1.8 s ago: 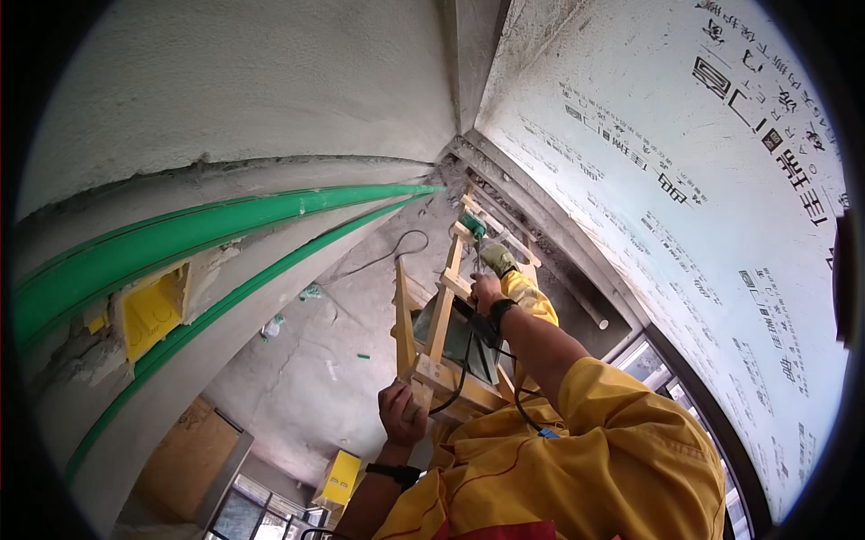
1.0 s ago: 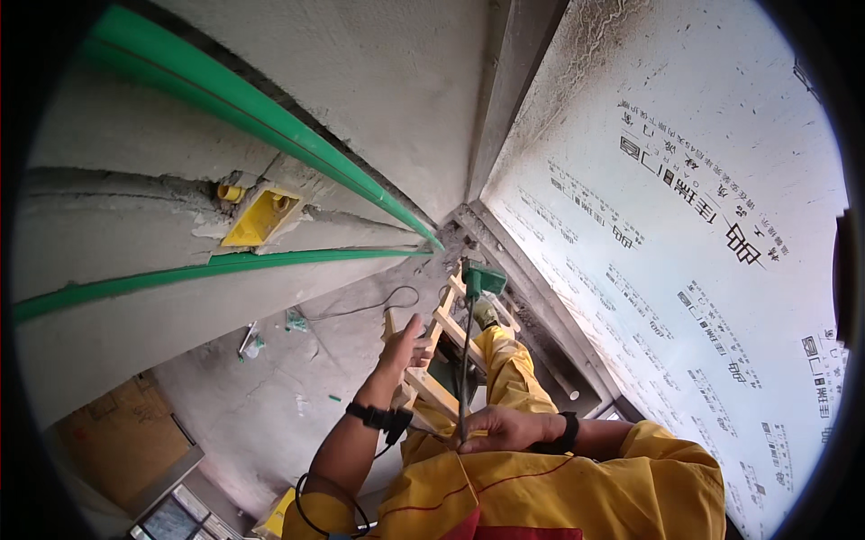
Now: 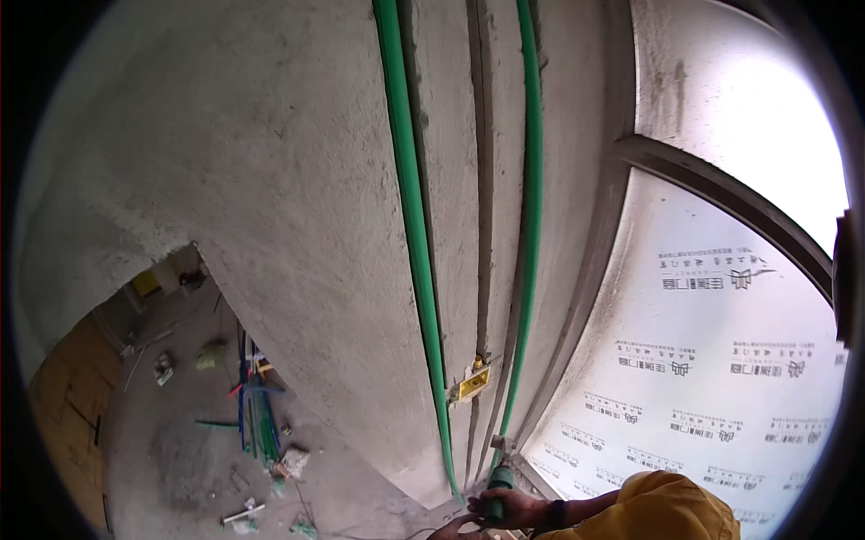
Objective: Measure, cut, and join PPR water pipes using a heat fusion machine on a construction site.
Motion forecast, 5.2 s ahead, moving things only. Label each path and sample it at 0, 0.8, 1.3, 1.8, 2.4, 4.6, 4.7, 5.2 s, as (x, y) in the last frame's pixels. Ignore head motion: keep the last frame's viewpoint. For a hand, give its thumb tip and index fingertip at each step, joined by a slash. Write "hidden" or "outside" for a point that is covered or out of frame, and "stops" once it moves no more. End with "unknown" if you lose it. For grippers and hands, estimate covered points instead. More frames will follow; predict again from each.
green heat fusion welder: (500, 478) (636, 295) (640, 272) (566, 212) (533, 150) (442, 114) (441, 117) (435, 154)
long green pipe with elbow fitting: (419, 256) (419, 256) (308, 189) outside outside outside stops
left hand: (483, 530)/(485, 520) (474, 313)/(479, 297) (408, 227)/(409, 211) outside outside outside outside outside
right hand: (484, 498)/(474, 503) (599, 366)/(602, 363) (615, 309)/(625, 279) (639, 232)/(622, 207) (608, 181)/(591, 153) (518, 148)/(507, 130) (513, 153)/(506, 132) (486, 188)/(484, 167)

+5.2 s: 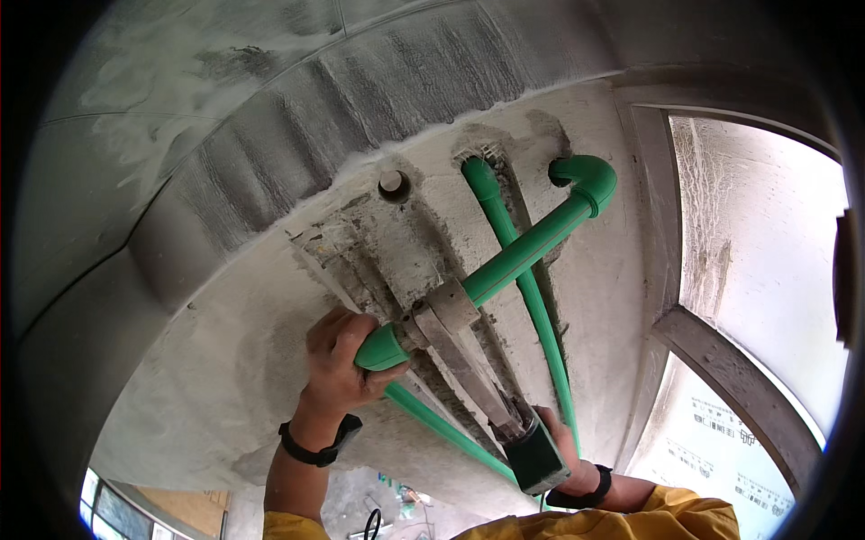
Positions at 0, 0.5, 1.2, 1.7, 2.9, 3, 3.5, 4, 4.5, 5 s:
long green pipe with elbow fitting: (426, 416) (429, 415) (431, 411) (431, 414) (438, 410) (442, 405) (431, 393) stops
short green pipe with elbow fitting: (538, 240) (538, 240) (538, 240) (534, 248) (528, 243) stops
left hand: (413, 364)/(375, 323) (408, 363)/(376, 316) (417, 369)/(375, 325) (417, 360)/(386, 325) (394, 341)/(382, 331) (393, 340)/(381, 329) (382, 334)/(368, 329) (388, 337)/(375, 335) (388, 335)/(374, 339) (404, 354)/(386, 330)
right hand: (509, 443)/(518, 412) (515, 466)/(507, 434) (541, 469)/(516, 432) (522, 240)/(541, 231) (521, 235)/(540, 231) (521, 235)/(540, 231) (521, 244)/(532, 237) (522, 248)/(529, 241) (518, 283)/(530, 247) (513, 298)/(541, 242)

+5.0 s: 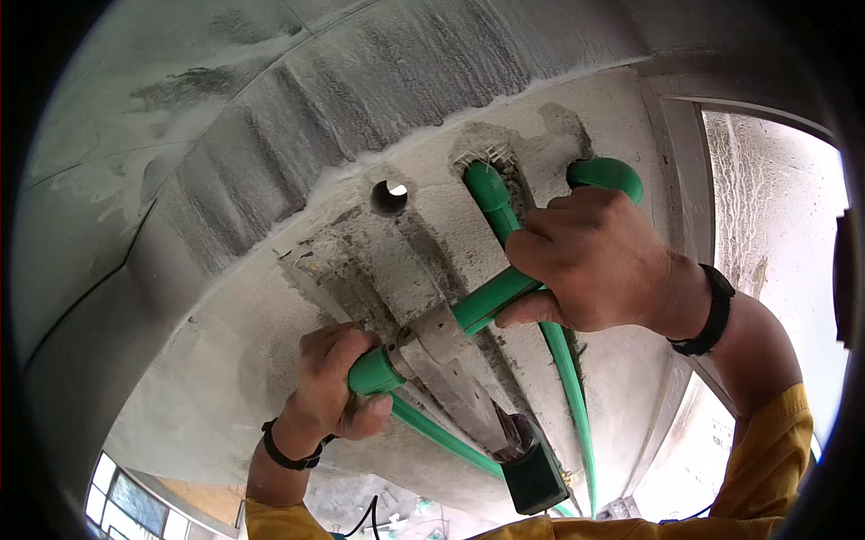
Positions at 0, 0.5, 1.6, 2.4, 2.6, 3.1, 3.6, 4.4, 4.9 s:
long green pipe with elbow fitting: (427, 428) (420, 433) (413, 410) (425, 420) (426, 420) (420, 415) (398, 403) (395, 404) (420, 419)
left hand: (394, 383)/(376, 357) (403, 382)/(376, 352) (403, 398)/(362, 360) (408, 395)/(373, 354) (407, 394)/(373, 355) (407, 394)/(367, 354) (388, 397)/(349, 343) (383, 393)/(343, 347) (393, 386)/(354, 340)
right hand: (513, 330)/(549, 264) (502, 331)/(546, 261) (504, 329)/(526, 274) (505, 334)/(541, 276) (503, 329)/(533, 273) (499, 326)/(529, 273) (488, 323)/(511, 269) (484, 327)/(511, 273) (561, 437)/(557, 399)

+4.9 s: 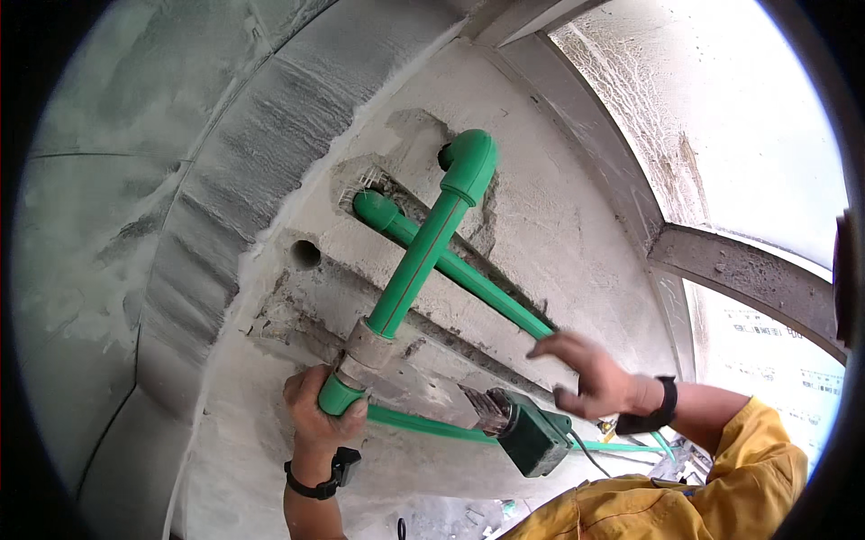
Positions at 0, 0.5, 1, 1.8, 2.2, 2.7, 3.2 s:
green heat fusion welder: (453, 405) (448, 407) (460, 410) (467, 399) (467, 394) (461, 401) (461, 413)
long green pipe with elbow fitting: (412, 423) (388, 421) (410, 423) (437, 421) (438, 417) (433, 421) (436, 443)
left hand: (371, 401)/(335, 375) (362, 406)/(325, 371) (379, 402)/(341, 378) (388, 390)/(352, 372) (386, 387)/(348, 372) (384, 394)/(344, 377) (377, 410)/(345, 395)
right hand: (556, 395)/(534, 360) (538, 440)/(529, 425) (545, 450)/(538, 432) (550, 459)/(541, 436) (557, 448)/(547, 426) (549, 452)/(541, 427) (538, 473)/(529, 449)

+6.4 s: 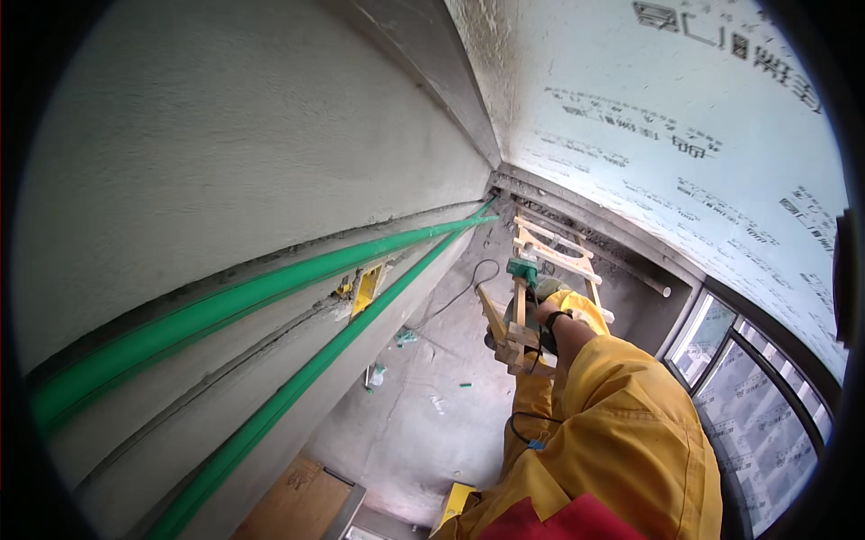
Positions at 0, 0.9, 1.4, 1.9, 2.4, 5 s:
long green pipe with elbow fitting: (318, 367) outside hidden (116, 516) (129, 524) hidden

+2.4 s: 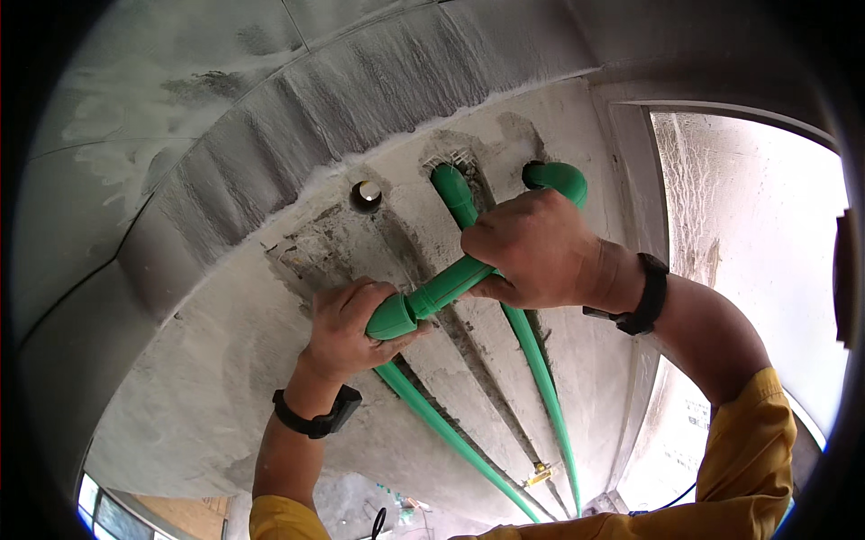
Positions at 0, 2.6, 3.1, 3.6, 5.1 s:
long green pipe with elbow fitting: (430, 416) (403, 390) hidden hidden (427, 415)
short green pipe with elbow fitting: (487, 259) (409, 242) hidden hidden (498, 255)
left hand: (424, 329)/(393, 295) (388, 278)/(385, 253) unknown
right hand: (478, 290)/(496, 257) (480, 283)/(501, 264) (544, 373)/(557, 354) (523, 311)/(535, 283) (506, 275)/(531, 233)

